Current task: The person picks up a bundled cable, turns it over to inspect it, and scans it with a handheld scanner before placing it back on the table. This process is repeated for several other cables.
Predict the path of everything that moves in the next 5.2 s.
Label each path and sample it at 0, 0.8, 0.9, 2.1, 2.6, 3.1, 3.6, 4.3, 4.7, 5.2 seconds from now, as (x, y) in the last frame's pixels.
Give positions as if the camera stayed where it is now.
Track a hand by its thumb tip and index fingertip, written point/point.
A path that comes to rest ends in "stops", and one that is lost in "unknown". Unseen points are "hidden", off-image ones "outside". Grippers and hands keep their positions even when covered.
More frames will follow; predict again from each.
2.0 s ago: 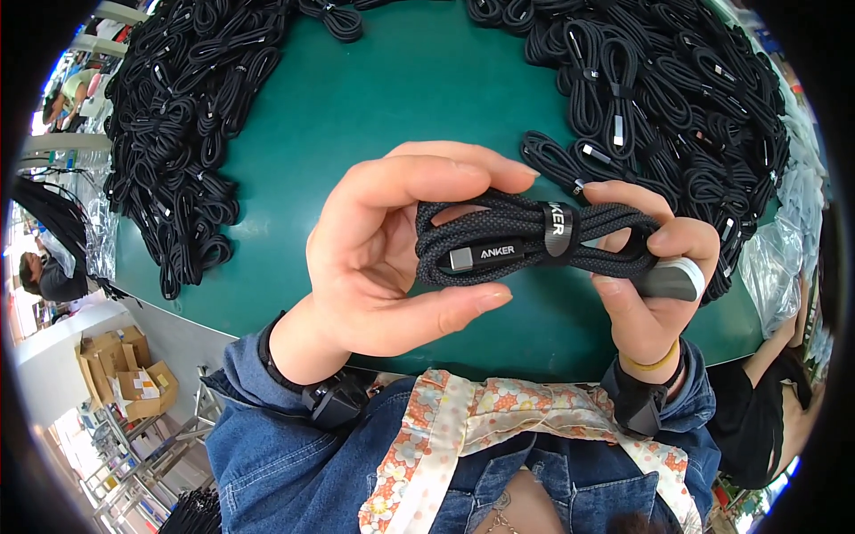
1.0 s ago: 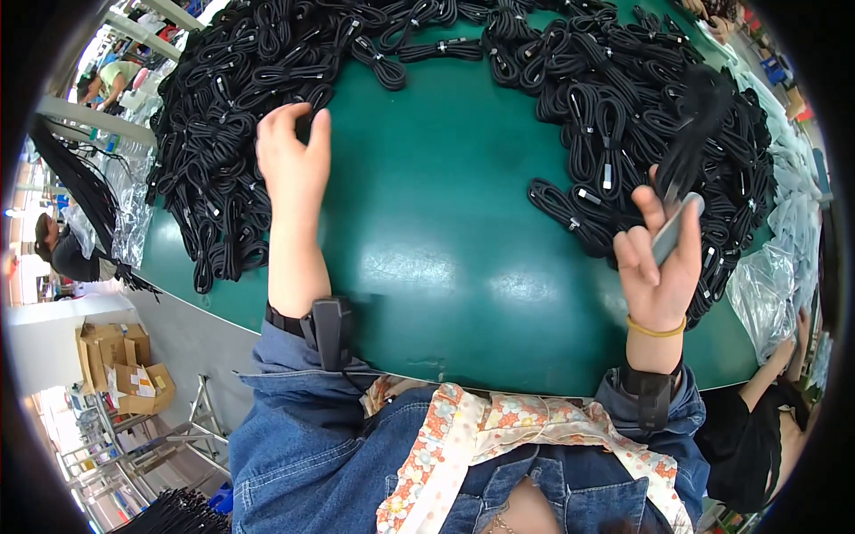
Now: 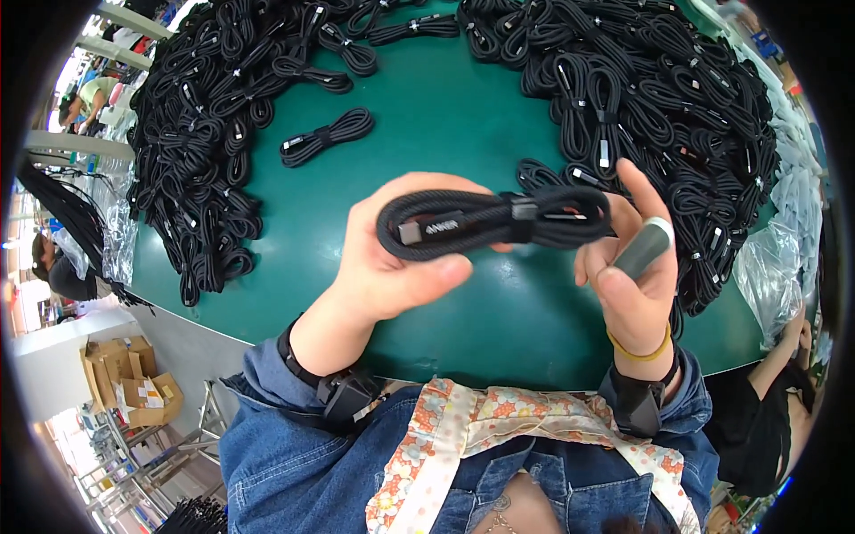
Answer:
small gray and white handheld tool: (641, 250) (648, 258) (649, 257) (645, 236) (625, 245) (649, 211) (624, 223) (648, 244) (631, 282) (637, 288)
bundled black cable: (494, 222) (516, 249) (517, 254) (530, 259) (509, 254) (522, 230) (632, 102) stops
bundled black cable: (326, 136) (326, 136) (326, 136) (326, 136) (326, 136) (334, 132) (453, 190) (522, 229) (499, 213) (480, 234)
left hand: (462, 267)/(478, 188) (485, 264)/(483, 158) (485, 271)/(487, 167) (459, 193)/(518, 241) (451, 181)/(500, 231) (343, 146)/(332, 118) (438, 194)/(434, 138) (445, 191)/(497, 213) (450, 197)/(471, 153) (501, 305)/(479, 197)
right hand: (599, 267)/(617, 172) (595, 289)/(592, 233) (599, 281)/(593, 235) (625, 232)/(589, 226) (595, 237)/(572, 216) (602, 233)/(573, 216) (591, 233)/(578, 188) (633, 272)/(585, 207) (581, 283)/(588, 212) (583, 288)/(604, 219)

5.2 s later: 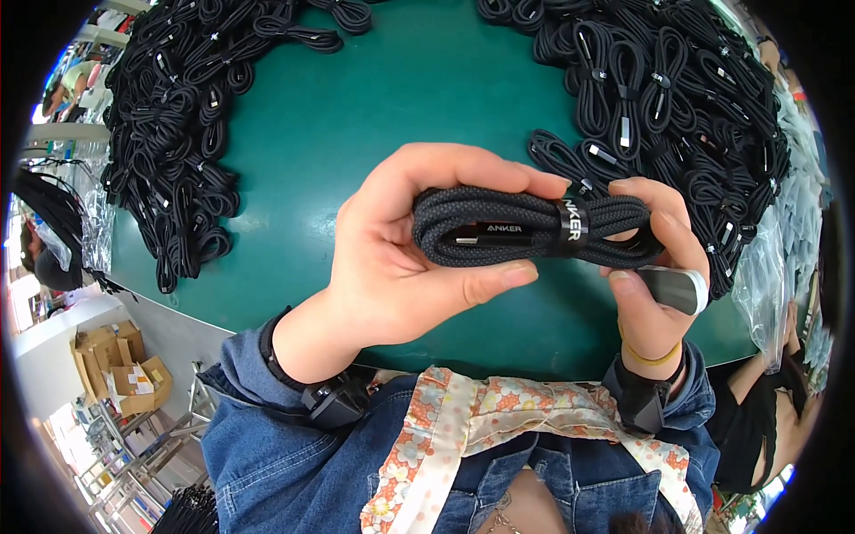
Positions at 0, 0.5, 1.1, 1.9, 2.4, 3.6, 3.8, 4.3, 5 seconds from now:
small gray and white handheld tool: (672, 288) (663, 287) (707, 313) (712, 176) (649, 220) (526, 185) (525, 172) (604, 158) (676, 230)
bundled black cable: (541, 228) (611, 196) hidden hidden hidden hidden hidden hidden hidden
bundled black cable: hidden hidden hidden hidden hidden hidden hidden (524, 176) (591, 203)
heap of bundled black cables: (681, 123) (681, 123) (681, 123) (712, 69) (691, 74) stops
left hand: (529, 306)/(509, 169) (491, 205)/(482, 108) (544, 253)/(592, 168) (645, 147)/(682, 86) (559, 124)/(571, 69) outside (340, 20)/outside (397, 156)/(420, 97) (556, 240)/(590, 184)
right hand: (609, 281)/(645, 208) (615, 256)/(643, 191) (709, 291)/(734, 270) (704, 175)/(714, 144) (651, 224)/(659, 189) (502, 190)/(493, 185) (503, 176)/(489, 178) (578, 152)/(559, 152) (638, 216)/(639, 173)

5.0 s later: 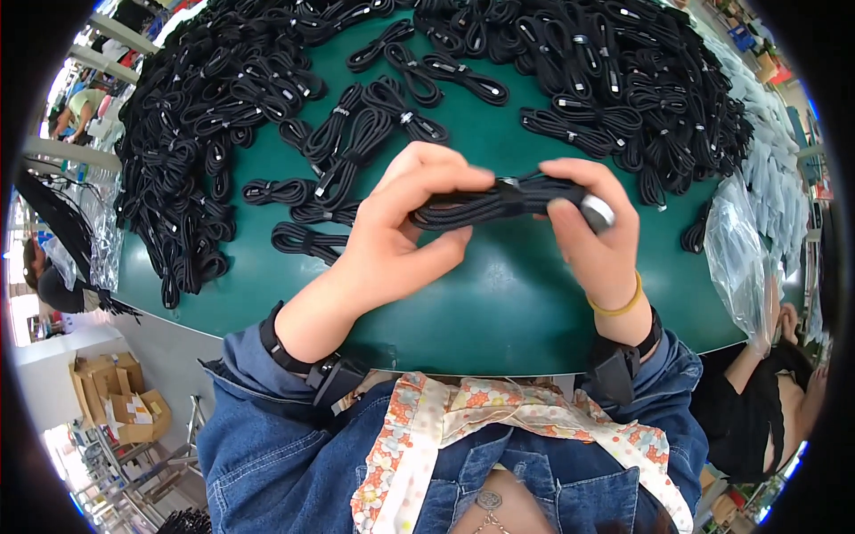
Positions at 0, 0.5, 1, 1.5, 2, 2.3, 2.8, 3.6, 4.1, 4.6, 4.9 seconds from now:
small gray and white handheld tool: (594, 214) (606, 267) (609, 273) (610, 234) (530, 260) (645, 189) (580, 228) (597, 265) (605, 257) (616, 224) (602, 212)
bundled black cable: (501, 200) (499, 232) (483, 231) (490, 235) (467, 292) (660, 76) hidden hidden hidden hidden hidden
bundled black cable: (351, 156) (351, 156) (351, 156) (351, 156) (355, 138) (361, 138) (434, 188) (458, 205) (465, 203) (479, 217) (474, 212)
left hand: (473, 234)/(487, 182) (467, 269)/(461, 186) (433, 206)/(445, 172) (428, 167)/(463, 233) (393, 140)/(371, 138) (370, 154)/(347, 135) (448, 228)/(429, 156) (459, 252)/(450, 148) (464, 243)/(445, 127) (465, 229)/(467, 187) (457, 212)/(462, 186)
right hand: (554, 207)/(550, 170) (539, 287)/(600, 185) (556, 284)/(567, 214) (571, 240)/(549, 231) (516, 276)/(513, 260) (636, 165)/(606, 132) (544, 243)/(563, 155) (536, 271)/(561, 196) (545, 267)/(563, 212) (615, 226)/(556, 234) (584, 217)/(549, 220)

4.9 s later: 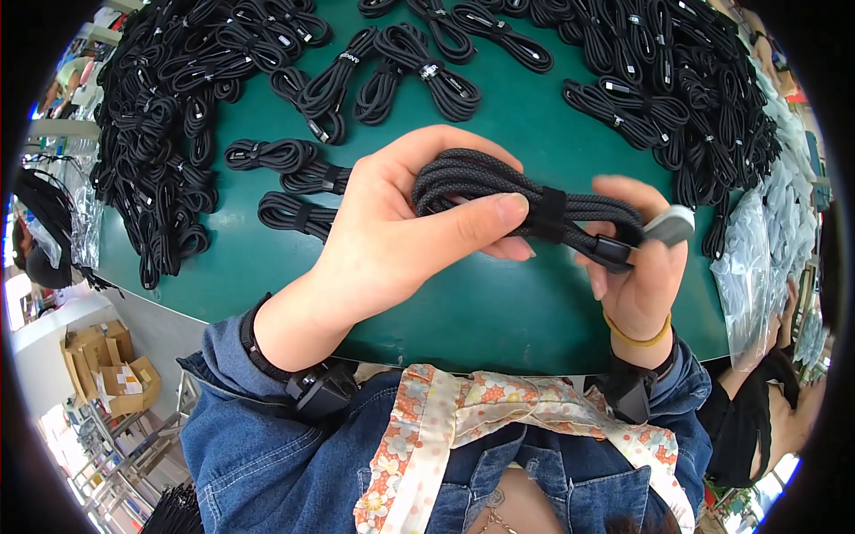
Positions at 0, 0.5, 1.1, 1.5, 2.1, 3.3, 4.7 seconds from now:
small gray and white handheld tool: (667, 228) (633, 191) (664, 192) (675, 228) (685, 242) (671, 225) (631, 235)
bundled black cable: (378, 91) (378, 91) (336, 48) (551, 206) (555, 214) (545, 204) hidden
bundled black cable: (337, 71) (337, 71) (337, 71) (337, 71) (337, 71) (337, 71) (506, 184)
left hand: (506, 205)/(509, 170) (398, 118)/(373, 85) (322, 71)/(296, 51) (495, 245)/(507, 177) (495, 256)/(488, 165) (441, 147)/(459, 184) (442, 148)/(458, 134)
right hand: (652, 234)/(601, 221) (603, 214)/(578, 195) (668, 165)/(632, 136) (654, 238)/(633, 144) (662, 255)/(645, 152) (652, 233)/(623, 171) (603, 237)/(613, 163)

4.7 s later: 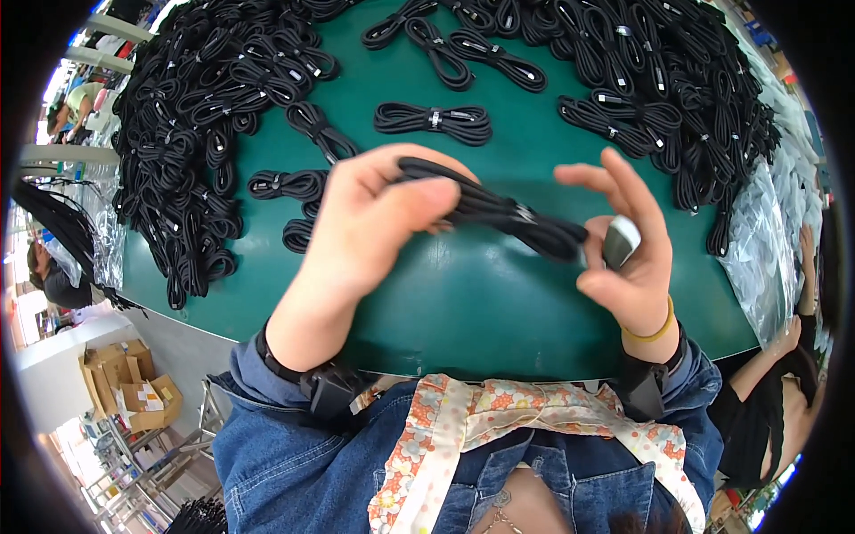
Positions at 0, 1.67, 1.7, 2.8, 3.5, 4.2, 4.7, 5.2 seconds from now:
small gray and white handheld tool: (619, 243) (650, 226) (648, 224) (644, 210) (669, 256) (653, 229) (562, 250) (648, 203)
bundled black cable: (494, 210) (521, 223) (523, 227) hidden (617, 61) (617, 61) (617, 61) hidden
bundled black cable: (433, 121) (433, 121) (433, 121) (448, 137) (546, 240) (539, 248) (494, 286) hidden
bundled black cable: (358, 211) (358, 211) (358, 211) (358, 211) (358, 211) (358, 211) (358, 211) (393, 201)
left hand: (439, 181)/(454, 166) (474, 202)/(494, 195) (477, 204)/(495, 199) (429, 162)/(430, 120) (500, 263)/(497, 206) (485, 195)/(486, 264) (402, 209)/(395, 183) (393, 217)/(395, 181)
right hand: (593, 247)/(597, 178) (633, 243)/(589, 223) (637, 239)/(589, 222) (626, 203)/(606, 157) (637, 264)/(630, 176) (637, 247)/(598, 220) (556, 258)/(546, 243) (654, 183)/(626, 147)

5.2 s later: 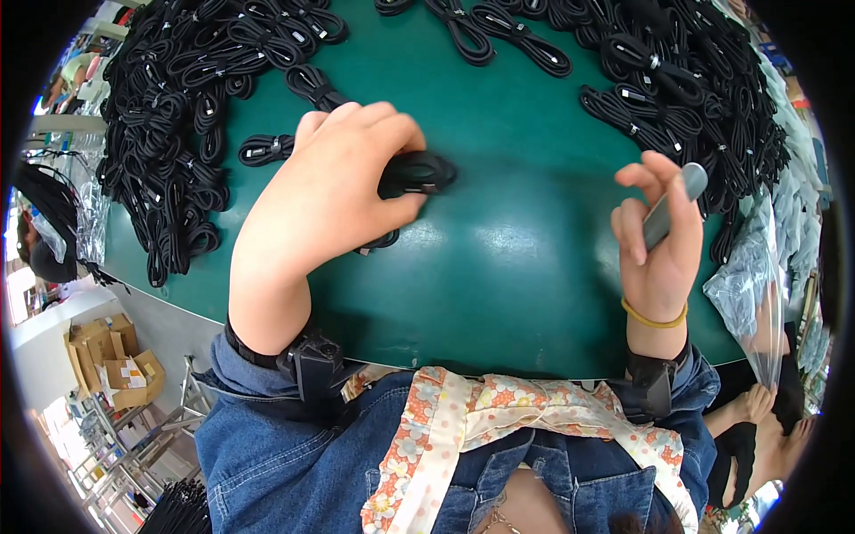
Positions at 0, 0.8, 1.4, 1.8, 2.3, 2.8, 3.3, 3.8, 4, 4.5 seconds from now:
small gray and white handheld tool: (672, 206) (658, 261) (668, 283) (686, 249) (643, 238) (693, 208) (636, 242) (682, 263) (674, 277) (679, 282)
bundled black cable: (403, 175) (546, 219) (549, 199) (570, 217) (535, 251) hidden hidden hidden hidden hidden
bundled black cable: (354, 235) (354, 235) (354, 235) (354, 235) (356, 228) (358, 222) (534, 202) (558, 220) (560, 201) (560, 216)
left hand: (401, 193)/(407, 153) (545, 261)/(519, 125) (535, 217)/(506, 117) (532, 218)/(514, 187) (451, 231)/(457, 170) (369, 247)/(379, 203) (508, 200)/(457, 172) (502, 193)/(476, 179) (521, 212)/(488, 143) (513, 264)/(484, 151)
right hand: (681, 187)/(654, 146) (612, 293)/(606, 214) (618, 282)/(638, 218) (687, 255)/(625, 236) (602, 255)/(587, 248) (705, 180)/(670, 149) (607, 263)/(590, 190) (648, 297)/(617, 205) (614, 289)/(630, 190) (622, 285)/(655, 176)

